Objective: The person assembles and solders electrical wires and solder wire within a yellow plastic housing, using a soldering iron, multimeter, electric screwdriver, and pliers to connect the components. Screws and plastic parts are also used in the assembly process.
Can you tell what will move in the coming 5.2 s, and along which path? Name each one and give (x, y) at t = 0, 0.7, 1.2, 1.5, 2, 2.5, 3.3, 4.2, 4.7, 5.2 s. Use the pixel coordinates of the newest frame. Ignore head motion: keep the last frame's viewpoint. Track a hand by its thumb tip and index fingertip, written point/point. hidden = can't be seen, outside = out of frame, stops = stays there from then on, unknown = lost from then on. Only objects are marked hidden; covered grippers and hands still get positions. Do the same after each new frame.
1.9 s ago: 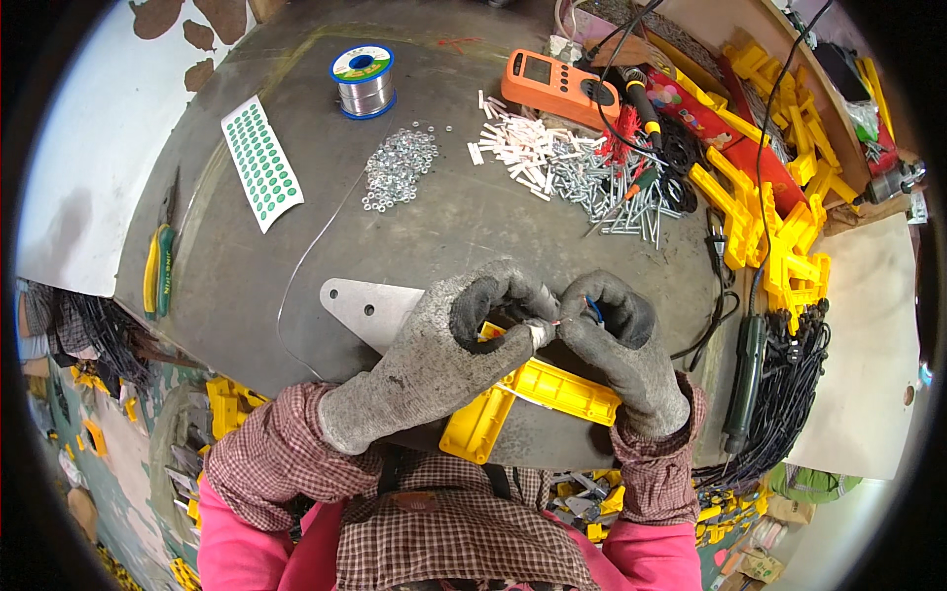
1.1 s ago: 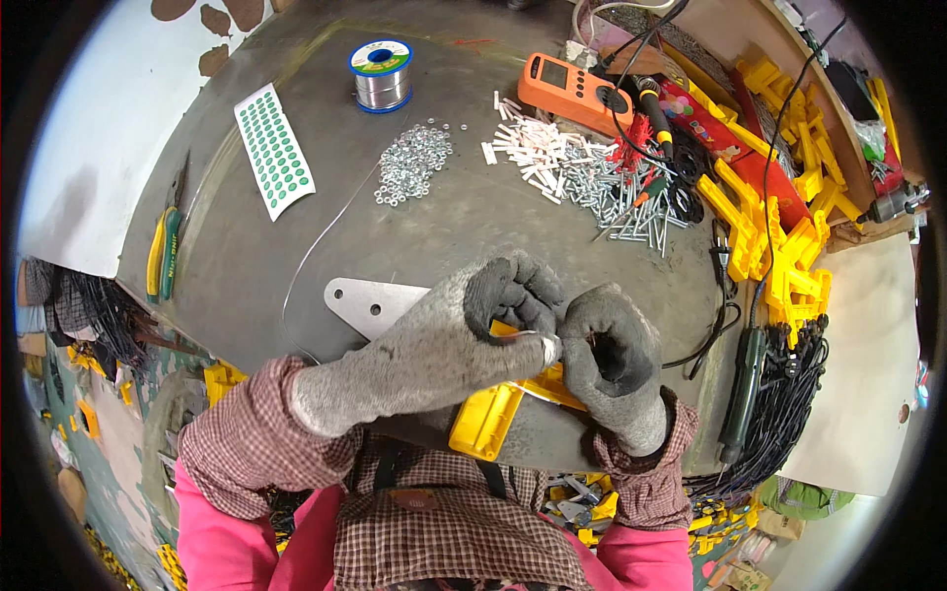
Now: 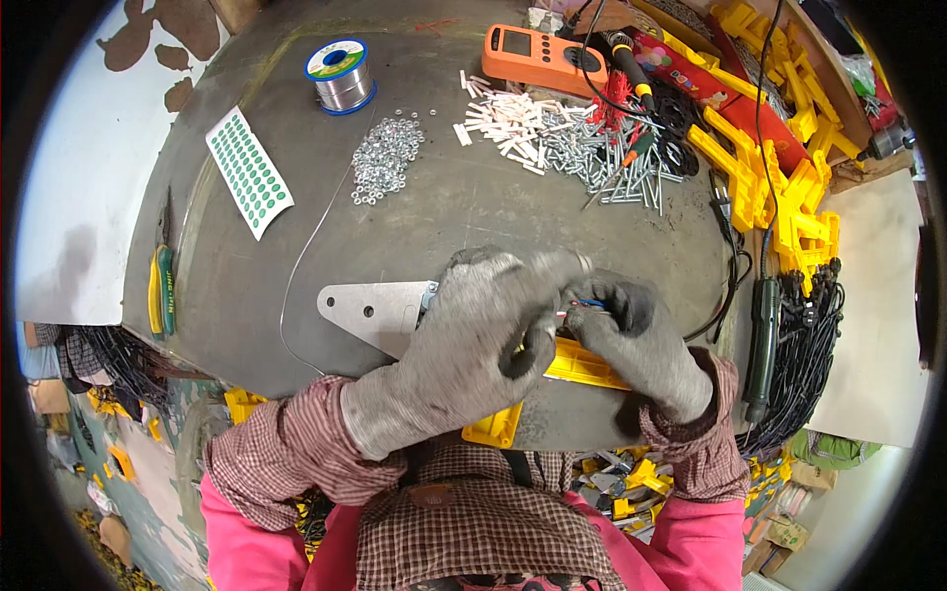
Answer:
black power cord: (722, 307) (728, 302) (727, 309) (735, 282) (735, 282) (718, 291) (722, 295) (712, 296) (717, 298) (726, 287)
red and white wires: (562, 310) (556, 310) (541, 310) (574, 326) (559, 281) (551, 280) (543, 282) (533, 279) (556, 316) (539, 297)
left hand: (537, 325)/(570, 274) (530, 316)/(565, 253) (501, 412)/(535, 385) (507, 396)/(527, 361) (532, 360)/(542, 321) (538, 352)/(537, 302) (518, 360)/(546, 331) (536, 353)/(570, 319) (533, 331)/(543, 281) (387, 398)/(409, 364)
right hand: (565, 327)/(557, 315) (573, 320)/(571, 304) (562, 313)/(561, 307) (626, 293)/(613, 272) (603, 374)/(608, 312) (577, 316)/(571, 304) (570, 346)/(562, 328) (548, 346)/(550, 321) (567, 341)/(565, 321) (576, 338)/(574, 322)

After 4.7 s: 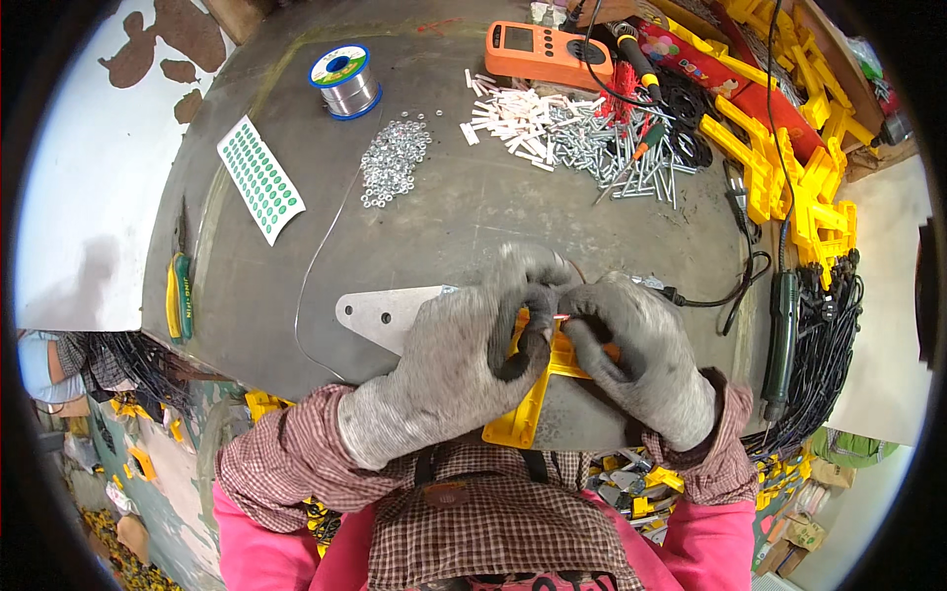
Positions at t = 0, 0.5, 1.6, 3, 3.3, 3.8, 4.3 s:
black power cord: (732, 293) (742, 281) (758, 262) stops
red and white wires: (562, 313) (546, 294) (547, 348) (580, 349) (576, 331) (543, 321) (555, 322)
black and yellow soldering iron: (636, 59) (636, 59) (671, 177) (669, 208) (665, 206) (692, 193) (686, 69)
strand of solder wire: (311, 266) (311, 266) (482, 203) (458, 218) (456, 214) (337, 251) (323, 258)
left hand: (541, 329)/(551, 278) (398, 396)/(420, 362) (516, 290)/(558, 261) (528, 377)/(582, 315) (535, 386)/(580, 316) (436, 362)/(488, 318) (631, 326)/(655, 287)
right hand: (578, 339)/(576, 318) (587, 336)/(586, 319) (693, 134)/(672, 139) (693, 144)/(659, 154) (688, 143)/(656, 153) (714, 133)/(686, 140) (679, 83)/(679, 65)

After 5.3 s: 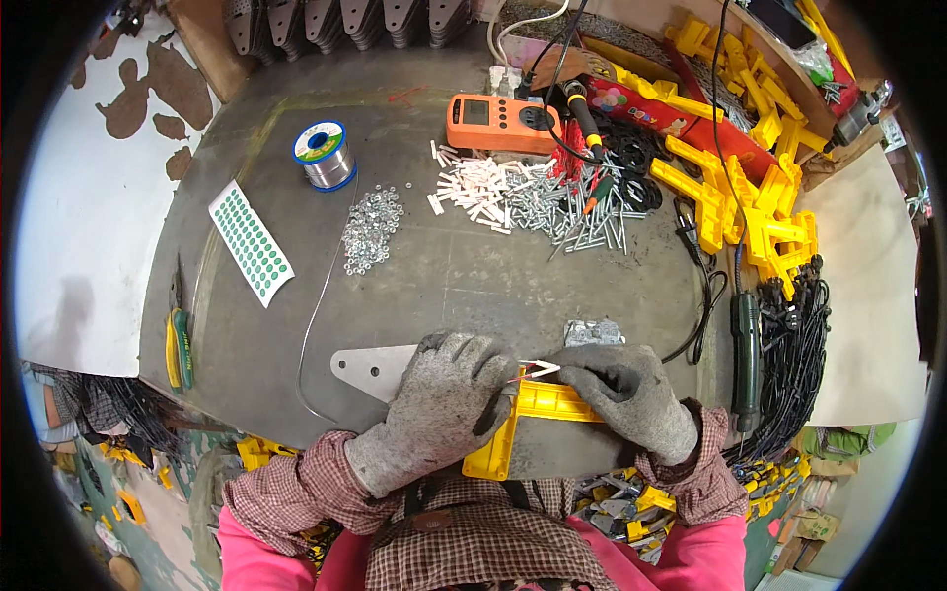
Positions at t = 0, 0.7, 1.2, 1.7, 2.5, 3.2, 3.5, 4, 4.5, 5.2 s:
yellow housing with metal heating plate: (496, 393) (494, 383) (503, 380) (460, 355) (447, 350) (473, 387) (473, 387) (469, 361) (458, 361) (459, 364)
black power cord: (703, 310) (704, 323) (704, 326) (695, 320) (695, 320) (695, 320) (725, 315) (681, 300) (667, 313) (679, 309)
red and white wires: (536, 368) (523, 344) (512, 337) (488, 313) (488, 313) (482, 333) (480, 342) (475, 356) (476, 358) (467, 363)
small green and orange screwdriver: (598, 194) (598, 194) (598, 194) (597, 196) (581, 355) (588, 228) (661, 234) stops
left hand: (502, 395)/(505, 372) (497, 433)/(521, 401) (500, 402)/(519, 373) (462, 408)/(473, 374) (490, 420)/(493, 379) (539, 362)/(541, 278) (534, 399)/(540, 309) (457, 412)/(467, 385) (479, 410)/(492, 377) (482, 452)/(482, 397)
right hand: (567, 377)/(555, 365) (554, 346)/(560, 339) (540, 346)/(540, 331) (624, 202)/(616, 181) (526, 361)/(524, 354) (554, 271)/(549, 264) (638, 362)/(643, 330) (602, 366)/(595, 343) (528, 374)/(496, 345) (527, 387)/(495, 361)

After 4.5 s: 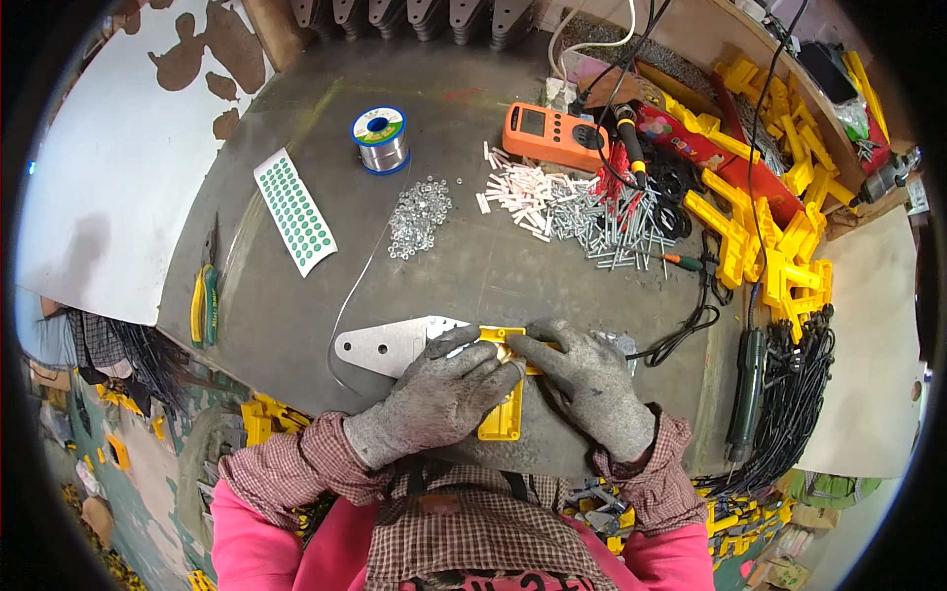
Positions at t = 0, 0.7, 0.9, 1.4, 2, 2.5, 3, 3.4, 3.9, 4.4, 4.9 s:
yellow housing with metal heating plate: (488, 352) (486, 356) (473, 358) (487, 354) (493, 353) (464, 348) (467, 352) (435, 327) (458, 344) (460, 353) (460, 353)
yellow plastic housing cover: hidden hidden hidden (773, 282) (692, 389) (513, 366) (514, 370) (519, 371) (526, 371) (512, 357) (512, 357)
left hand: (496, 402)/(512, 372) (491, 442)/(499, 390) (487, 447)/(485, 393) (493, 445)/(500, 397) (503, 442)/(507, 391) (477, 476)/(497, 402) (521, 455)/(560, 346) (591, 374)/(661, 303) (570, 360)/(588, 304) (552, 207)/(560, 187) (499, 265)/(503, 255)
right hand: (545, 374)/(520, 343) (543, 386)/(516, 358) (672, 225)/(660, 191) (783, 296)/(786, 300) (647, 346)/(656, 328) (544, 373)/(540, 337) (547, 308)/(561, 320) (559, 318)/(557, 313) (583, 309)/(582, 291) (579, 222)/(582, 207) (576, 290)/(580, 263)

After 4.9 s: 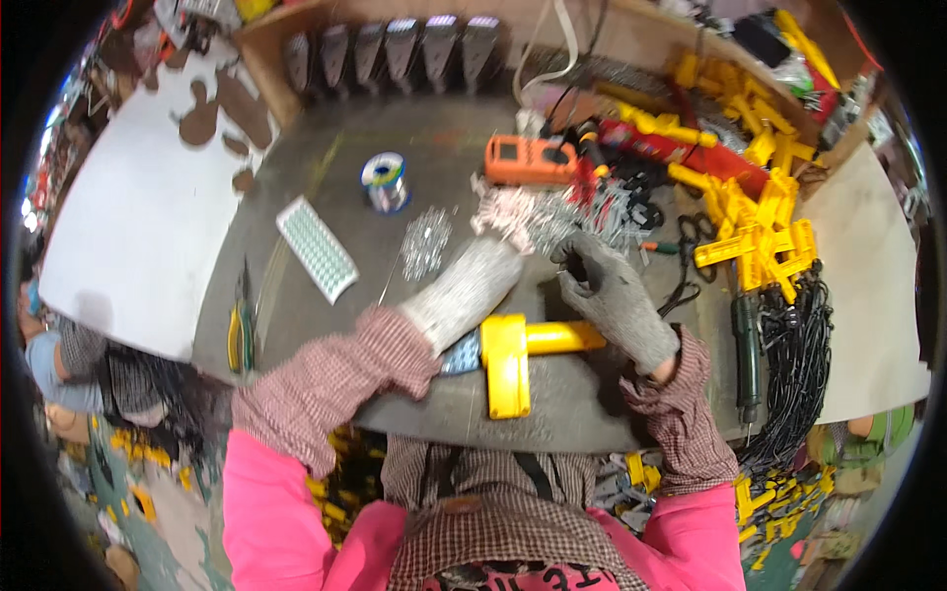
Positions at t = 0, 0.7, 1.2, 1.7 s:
left hand: (501, 276)/(503, 267) (493, 293)/(497, 276) (487, 427)/(507, 406) (536, 231)/(547, 209)
right hand: (566, 283)/(566, 260) (539, 426)/(532, 415) (536, 411)/(530, 405) (565, 242)/(561, 213)

